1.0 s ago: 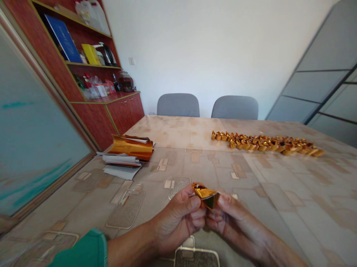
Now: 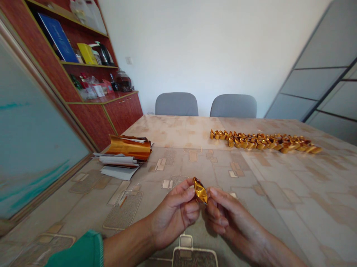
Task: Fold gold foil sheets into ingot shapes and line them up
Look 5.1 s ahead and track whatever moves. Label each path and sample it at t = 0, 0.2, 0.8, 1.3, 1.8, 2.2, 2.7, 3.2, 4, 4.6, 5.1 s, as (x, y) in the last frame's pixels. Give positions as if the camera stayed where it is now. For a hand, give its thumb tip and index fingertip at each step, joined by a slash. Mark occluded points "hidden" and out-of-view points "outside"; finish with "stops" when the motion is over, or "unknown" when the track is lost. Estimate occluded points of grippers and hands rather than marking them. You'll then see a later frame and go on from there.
folded gold foil ingot: (201, 191) (208, 209) (201, 200) (200, 204) (200, 204) (201, 197) (193, 190) (196, 190) (212, 170) (225, 143) (225, 142)
left hand: (197, 193)/(198, 187) (203, 201)/(204, 191) (202, 195)/(198, 189) (203, 197)/(199, 192) (201, 191)/(199, 192) (202, 195)/(200, 190) (197, 187)/(192, 184) (198, 185)/(193, 186) (198, 194)/(194, 185) (200, 196)/(198, 192) (201, 197)/(199, 193)
right hand: (210, 190)/(215, 209) (211, 192)/(216, 211) (209, 195)/(209, 206) (209, 197)/(208, 207) (209, 196)/(208, 205) (209, 194)/(207, 202) (201, 202)/(197, 187) (201, 201)/(192, 195) (219, 172)/(216, 173) (229, 146)/(229, 148) (233, 149)/(234, 149)

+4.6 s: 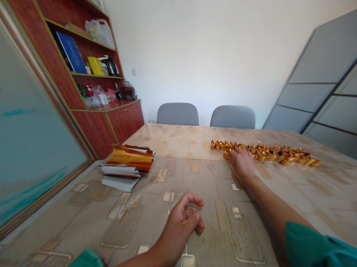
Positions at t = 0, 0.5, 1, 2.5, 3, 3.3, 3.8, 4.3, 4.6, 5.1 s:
gold foil sheet with white back: (132, 157) (132, 157) (132, 157) (127, 150) (189, 177) (210, 213) (198, 225) (201, 221) (202, 218) (202, 215)
left hand: (203, 210)/(201, 206) (204, 212)/(202, 207) (205, 214)/(203, 209) (108, 142)/(113, 140) (168, 183)/(172, 184) (204, 226)/(205, 224) (187, 235)/(189, 232) (185, 237)/(187, 241) (183, 230)/(187, 218) (182, 225)/(193, 219)
right hand: (231, 157)/(231, 159) (235, 161)/(235, 160) (233, 160)/(231, 160) (218, 198)/(215, 203) (213, 212)/(215, 179) (212, 220)/(206, 215) (222, 238)/(213, 248) (229, 245)/(221, 245) (221, 220)/(221, 232) (216, 211)/(222, 220)

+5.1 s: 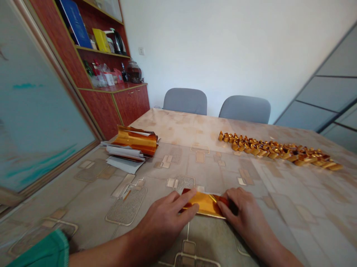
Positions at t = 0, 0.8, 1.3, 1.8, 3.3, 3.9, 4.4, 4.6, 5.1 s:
left hand: (184, 211)/(195, 207) (202, 241)/(212, 218) (201, 240)/(211, 220) (200, 240)/(210, 219) (176, 260)/(192, 215) (179, 253)/(189, 217) (189, 226)/(191, 220) (192, 242)/(204, 215) (186, 228)/(191, 218)
right hand: (219, 203)/(225, 211) (220, 201)/(222, 208) (219, 201)/(226, 209) (220, 200)/(225, 209) (229, 230)/(215, 225) (212, 228)/(204, 221) (224, 226)/(219, 228) (219, 225)/(208, 215) (240, 231)/(224, 225)

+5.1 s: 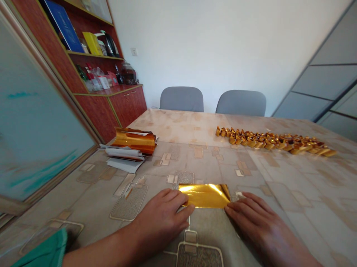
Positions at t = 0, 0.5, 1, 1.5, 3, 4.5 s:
left hand: (187, 220)/(192, 211) (191, 208)/(191, 207) (186, 204)/(193, 206) (185, 206)/(188, 208) (188, 203)/(182, 203) (186, 209)/(201, 205)
right hand: (238, 218)/(224, 214) (214, 207)/(217, 213) (211, 202)/(212, 212) (208, 210)/(209, 217) (206, 208)/(201, 206) (206, 209)/(198, 196)

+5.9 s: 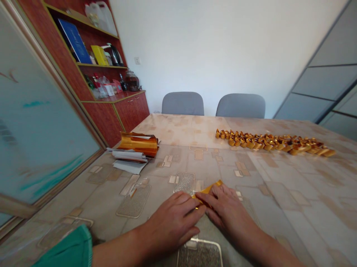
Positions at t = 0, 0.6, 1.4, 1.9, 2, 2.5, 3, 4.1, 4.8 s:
gold foil sheet with white back: (203, 197) (206, 199) (208, 194) (207, 193) (206, 191) (208, 191) (206, 209) (214, 219) (215, 200)
left hand: (197, 230)/(205, 212) (200, 212)/(199, 211) (200, 200)/(199, 202) (185, 183)/(186, 188) (184, 181)/(184, 185) (187, 184)/(188, 182) (188, 190)/(194, 195) (198, 187)/(198, 194) (217, 217)/(215, 217)
right hand: (203, 207)/(196, 198) (208, 210)/(204, 207) (212, 198)/(214, 209) (220, 189)/(217, 191) (221, 188)/(219, 187) (222, 199)/(212, 182) (219, 212)/(208, 218) (218, 204)/(211, 173) (217, 186)/(220, 186)

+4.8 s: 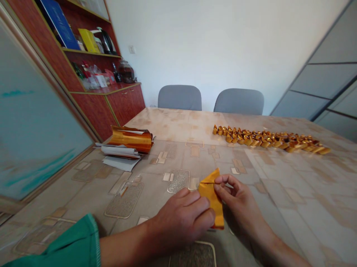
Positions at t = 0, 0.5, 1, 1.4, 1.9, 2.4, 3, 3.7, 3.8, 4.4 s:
gold foil sheet with white back: (211, 199) (203, 201) (201, 201) (200, 197) stops
left hand: (212, 217)/(209, 217) (197, 211)/(194, 216) (197, 220)/(193, 228) (189, 215)/(189, 218) (188, 215)/(186, 222) (189, 217)/(185, 223) (187, 221)/(194, 219) (196, 261)/(199, 226) (195, 263)/(201, 222) (180, 245)/(199, 218)
right hand: (213, 185)/(216, 185) (213, 196)/(211, 200) (208, 198)/(206, 203) (204, 208)/(205, 211) (200, 203)/(204, 211) (201, 204)/(204, 210) (199, 203)/(203, 209) (199, 207)/(204, 205) (201, 206)/(204, 204) (206, 205)/(205, 211)

